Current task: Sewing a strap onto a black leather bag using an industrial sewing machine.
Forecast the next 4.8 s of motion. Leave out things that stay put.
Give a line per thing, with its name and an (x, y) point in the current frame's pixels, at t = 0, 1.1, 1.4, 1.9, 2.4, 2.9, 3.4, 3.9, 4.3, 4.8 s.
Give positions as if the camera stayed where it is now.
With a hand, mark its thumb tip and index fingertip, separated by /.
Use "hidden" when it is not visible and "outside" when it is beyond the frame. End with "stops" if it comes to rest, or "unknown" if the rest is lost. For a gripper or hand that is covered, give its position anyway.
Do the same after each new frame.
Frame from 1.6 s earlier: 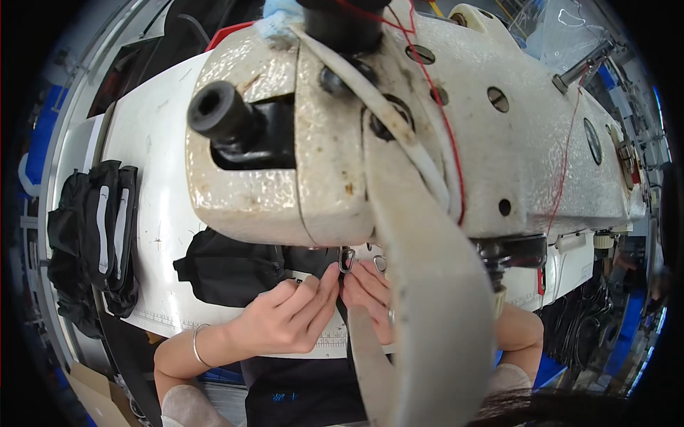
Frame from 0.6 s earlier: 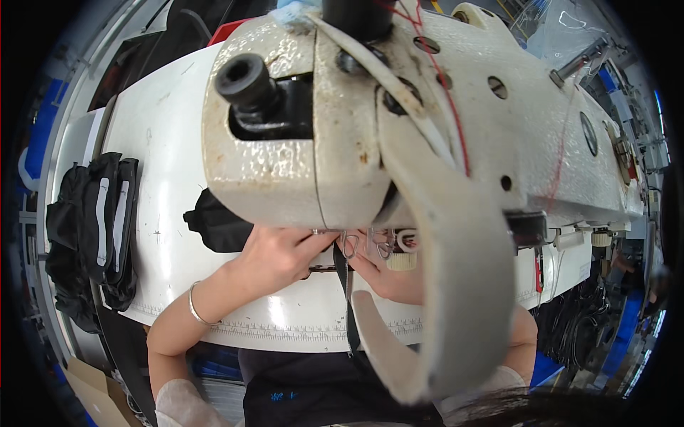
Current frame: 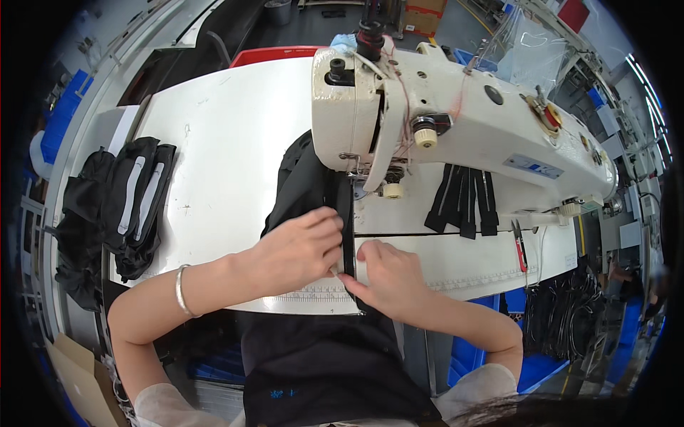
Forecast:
black bag with gray stripe: (303, 194) (297, 214) (286, 197) (300, 185) (301, 228) (300, 203) (301, 232) (300, 233) (295, 229) hidden
black zipper strap: (347, 235) (343, 255) (344, 247) (345, 252) (349, 263) (347, 256) (348, 258) (349, 257) (348, 242) (381, 294)
left hand: (329, 265)/(330, 251) (280, 257)/(281, 247) (246, 172)/(256, 174) (286, 217)/(290, 207) (323, 311)/(334, 296) (292, 277)/(309, 260) (332, 309)/(342, 292) (328, 311)/(340, 294) (327, 275)/(345, 251) (314, 240)/(326, 224)
right hand: (349, 274)/(366, 262) (362, 321)/(343, 295) (358, 326)/(349, 307) (362, 332)/(352, 310) (365, 334)/(355, 314) (367, 333)/(356, 314) (363, 339)/(354, 318) (362, 340)/(354, 319) (365, 302)/(360, 280) (359, 249)/(356, 237)

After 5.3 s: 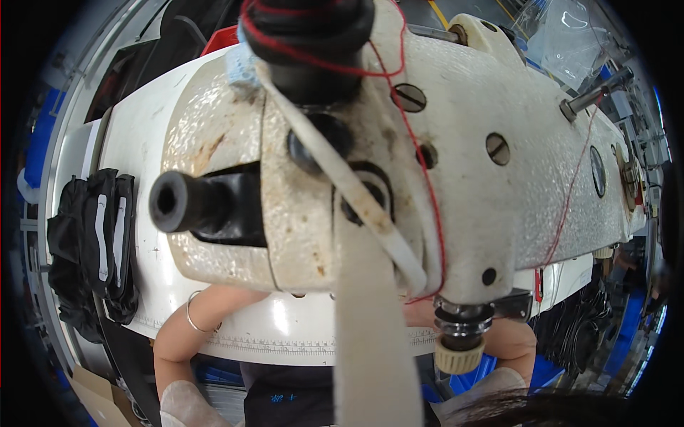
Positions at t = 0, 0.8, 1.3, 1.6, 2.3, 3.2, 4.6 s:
black bag with gray stripe: hidden hidden hidden (228, 148) (188, 286) (205, 291) (231, 222)
black zipper strap: hidden hidden (384, 324) (382, 319) (331, 323) (318, 312) (340, 288)
left hand: (300, 269)/(315, 251) (300, 281)/(320, 263) (305, 265)/(323, 246) (300, 227)/(310, 212) (252, 304)/(265, 297) (287, 271)/(290, 256) (222, 297)/(218, 277)
right hand: (358, 297)/(350, 279) (356, 296)/(349, 276) (360, 276)/(340, 263) (369, 251)/(350, 228) (305, 293)/(311, 293) (339, 314)/(314, 314) (341, 401)/(314, 392)

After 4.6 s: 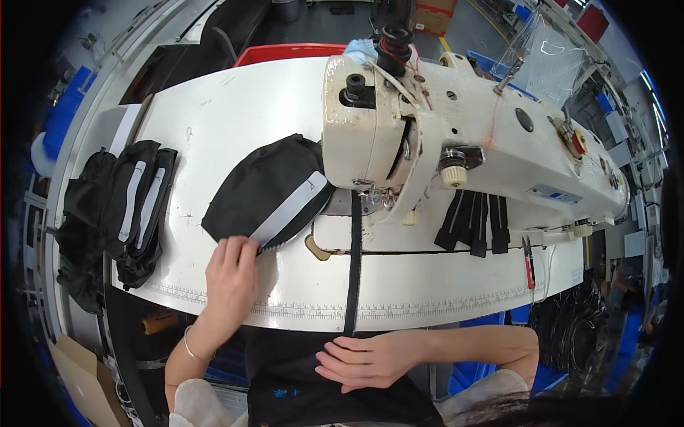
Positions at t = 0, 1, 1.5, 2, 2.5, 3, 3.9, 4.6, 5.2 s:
black bag with gray stripe: (269, 195) (269, 206) (267, 195) (268, 203) (260, 189) (234, 195) (231, 207) (243, 234) (247, 238)
black zipper strap: (355, 262) (353, 285) (353, 285) (353, 285) (351, 275) (350, 264) (348, 277) (352, 278) (348, 274)
left hand: (248, 262)/(250, 240) (296, 234)/(289, 221) (283, 234)/(293, 217) (319, 235)/(326, 217) (333, 216)/(336, 194) (309, 234)/(325, 217) (316, 241)/(330, 223) (319, 245)/(339, 223) (323, 242)/(336, 220)
right hand: (348, 375)/(324, 359) (339, 234)/(325, 213) (335, 233)/(333, 220) (308, 275)/(310, 240) (354, 315)/(338, 275) (346, 256)/(334, 232) (377, 268)/(368, 259) (370, 272)/(372, 267) (367, 271)/(366, 267)

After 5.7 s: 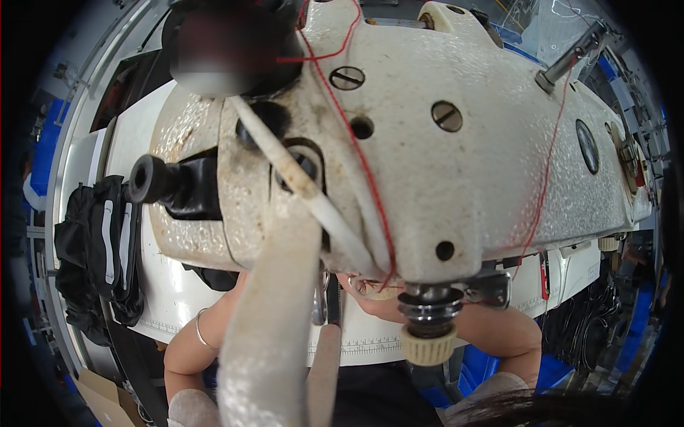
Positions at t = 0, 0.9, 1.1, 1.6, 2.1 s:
black bag with gray stripe: (214, 279) (209, 266) (210, 266) (202, 251) (201, 237)
black zipper strap: (332, 301) (334, 315) (335, 316) (329, 314) (334, 310)
left hand: (303, 269)/(313, 244) (309, 275)/(320, 257) (307, 281)/(318, 263) (307, 272)/(317, 258) (302, 264)/(319, 247)
right hand: (352, 289)/(350, 283) (361, 289)/(354, 277) (357, 291)/(348, 277) (347, 272)/(334, 263) (354, 295)/(336, 274)

